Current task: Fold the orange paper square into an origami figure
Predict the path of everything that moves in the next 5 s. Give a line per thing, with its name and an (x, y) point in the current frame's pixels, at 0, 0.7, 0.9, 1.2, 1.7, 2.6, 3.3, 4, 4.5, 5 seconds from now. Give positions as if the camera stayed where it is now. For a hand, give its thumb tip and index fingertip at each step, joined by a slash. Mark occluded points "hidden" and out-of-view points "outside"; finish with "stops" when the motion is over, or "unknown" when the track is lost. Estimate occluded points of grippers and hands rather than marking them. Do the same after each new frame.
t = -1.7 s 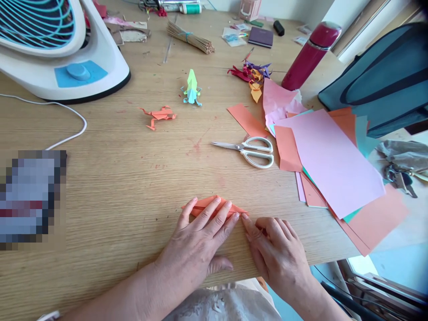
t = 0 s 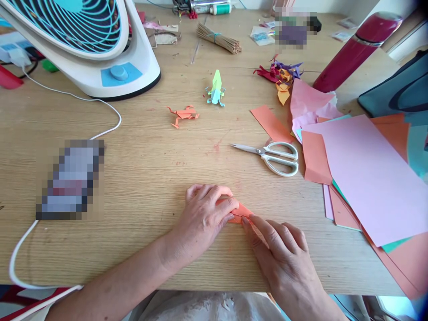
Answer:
partly folded orange origami paper: (229, 209) (226, 211) (224, 211) (225, 212) (226, 211) (235, 213) (244, 165) (226, 173) (228, 176) (231, 178)
left hand: (230, 210)/(236, 212) (223, 203)/(233, 205) (210, 194)/(219, 199) (214, 212)/(213, 212) (214, 211)/(213, 213) (232, 215)/(231, 208) (250, 173)/(248, 170) (236, 172)/(227, 176) (240, 177)/(231, 179) (235, 174)/(221, 187)
right hand: (262, 247)/(242, 225) (259, 249)/(236, 226) (260, 250)/(238, 226) (260, 249)/(239, 223) (260, 250)/(238, 225) (259, 242)/(240, 224) (259, 180)/(257, 170) (232, 168)/(237, 177) (235, 170)/(238, 176) (235, 168)/(242, 176)

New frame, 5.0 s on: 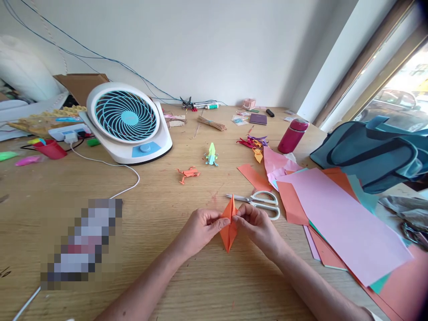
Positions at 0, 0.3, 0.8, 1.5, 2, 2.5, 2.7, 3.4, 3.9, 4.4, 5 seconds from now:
partly folded orange origami paper: (229, 224) (229, 225) (227, 230) (225, 229) (226, 234) (227, 236) (227, 236) (227, 235) (228, 234) (229, 241) (224, 220)
left hand: (232, 220)/(222, 233) (235, 221)/(224, 233) (233, 227)/(229, 238) (235, 229)/(225, 235) (236, 232)/(222, 238) (235, 235)/(223, 239) (234, 234)/(221, 239) (236, 233)/(228, 239) (237, 232)/(223, 239) (236, 241)/(225, 244) (232, 216)/(227, 223)
right hand: (231, 215)/(238, 222) (231, 218)/(237, 223) (230, 220)/(235, 225) (229, 224)/(233, 225) (230, 224)/(237, 226) (230, 227)/(241, 227) (231, 226)/(241, 225) (233, 224)/(235, 221) (232, 225)/(236, 226) (239, 211)/(244, 222) (228, 222)/(232, 224)

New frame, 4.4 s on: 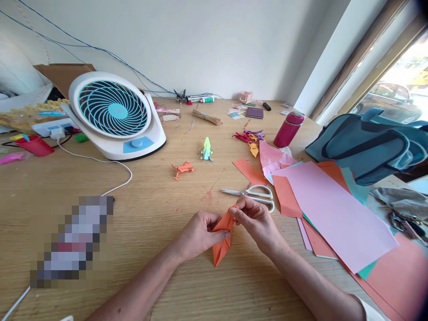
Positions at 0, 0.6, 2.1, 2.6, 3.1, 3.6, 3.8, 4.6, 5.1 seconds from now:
partly folded orange origami paper: (223, 235) (218, 216) (216, 219) (215, 215) (216, 215) (214, 214) (213, 213) (214, 214) (216, 217)
left hand: (230, 235)/(219, 238) (226, 211)/(221, 218) (221, 214)/(218, 222) (221, 213)/(217, 221) (225, 214)/(219, 220) (224, 213)/(216, 219) (220, 208)/(213, 215) (223, 210)/(213, 219) (227, 214)/(216, 224)
right hand: (232, 206)/(238, 216) (222, 217)/(226, 219) (224, 219)/(227, 226) (224, 219)/(224, 226) (223, 218)/(227, 226) (223, 215)/(226, 225) (229, 206)/(227, 220) (224, 216)/(232, 226) (220, 219)/(231, 230)

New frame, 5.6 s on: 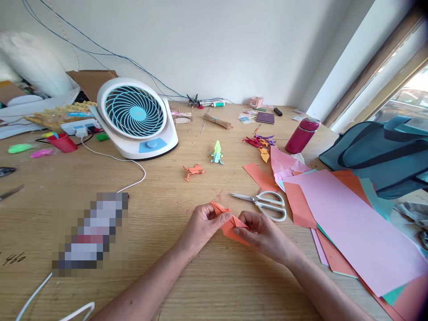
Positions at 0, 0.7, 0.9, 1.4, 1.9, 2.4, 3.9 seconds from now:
partly folded orange origami paper: (231, 224) (245, 247) (246, 263) (250, 266) (248, 261) (246, 260) (244, 265)
left hand: (237, 215)/(230, 223) (235, 250)/(245, 252) (237, 267)/(238, 271) (239, 272)/(244, 272) (230, 277)/(239, 271) (220, 284)/(230, 273) (237, 275)/(242, 274)
right hand: (232, 230)/(243, 237) (243, 237)/(237, 239) (246, 253)/(242, 254) (251, 270)/(245, 262) (258, 287)/(244, 277) (260, 289)/(247, 285) (258, 288)/(248, 286)

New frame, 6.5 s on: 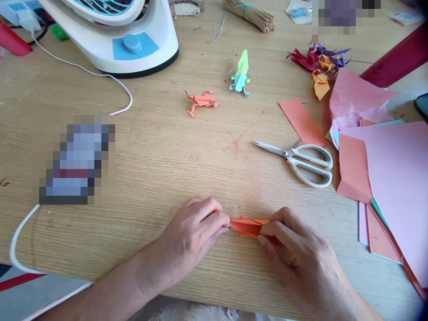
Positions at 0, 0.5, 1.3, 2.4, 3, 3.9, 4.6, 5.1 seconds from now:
left hand: (227, 225)/(227, 233) (226, 221)/(227, 231) (239, 226)/(238, 233) (234, 221)/(231, 228) (228, 219)/(228, 228) (230, 220)/(229, 225) (208, 246)/(231, 232) (207, 249)/(226, 228)
right hand: (268, 234)/(262, 245) (268, 234)/(262, 244) (268, 232)/(264, 244) (271, 229)/(273, 244) (269, 228)/(271, 243) (275, 264)/(248, 242) (271, 254)/(246, 234) (271, 256)/(244, 233)

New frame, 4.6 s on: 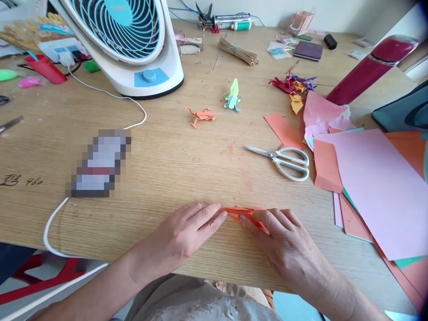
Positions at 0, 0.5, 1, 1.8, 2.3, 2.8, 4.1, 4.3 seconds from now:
partly folded orange origami paper: (245, 215) (244, 213) (250, 215) (250, 212) (251, 212) stops
left hand: (208, 226)/(227, 215) (208, 228)/(223, 214) (226, 235)/(242, 217) (234, 237)/(253, 221) (233, 235)/(253, 220) (235, 237)/(255, 220) (236, 240)/(257, 220) (237, 241)/(257, 220)
right hand: (260, 233)/(240, 219) (260, 233)/(238, 216) (259, 232)/(243, 225) (266, 221)/(260, 222) (270, 230)/(259, 223) (275, 243)/(255, 226) (274, 253)/(262, 230) (267, 249)/(257, 226)

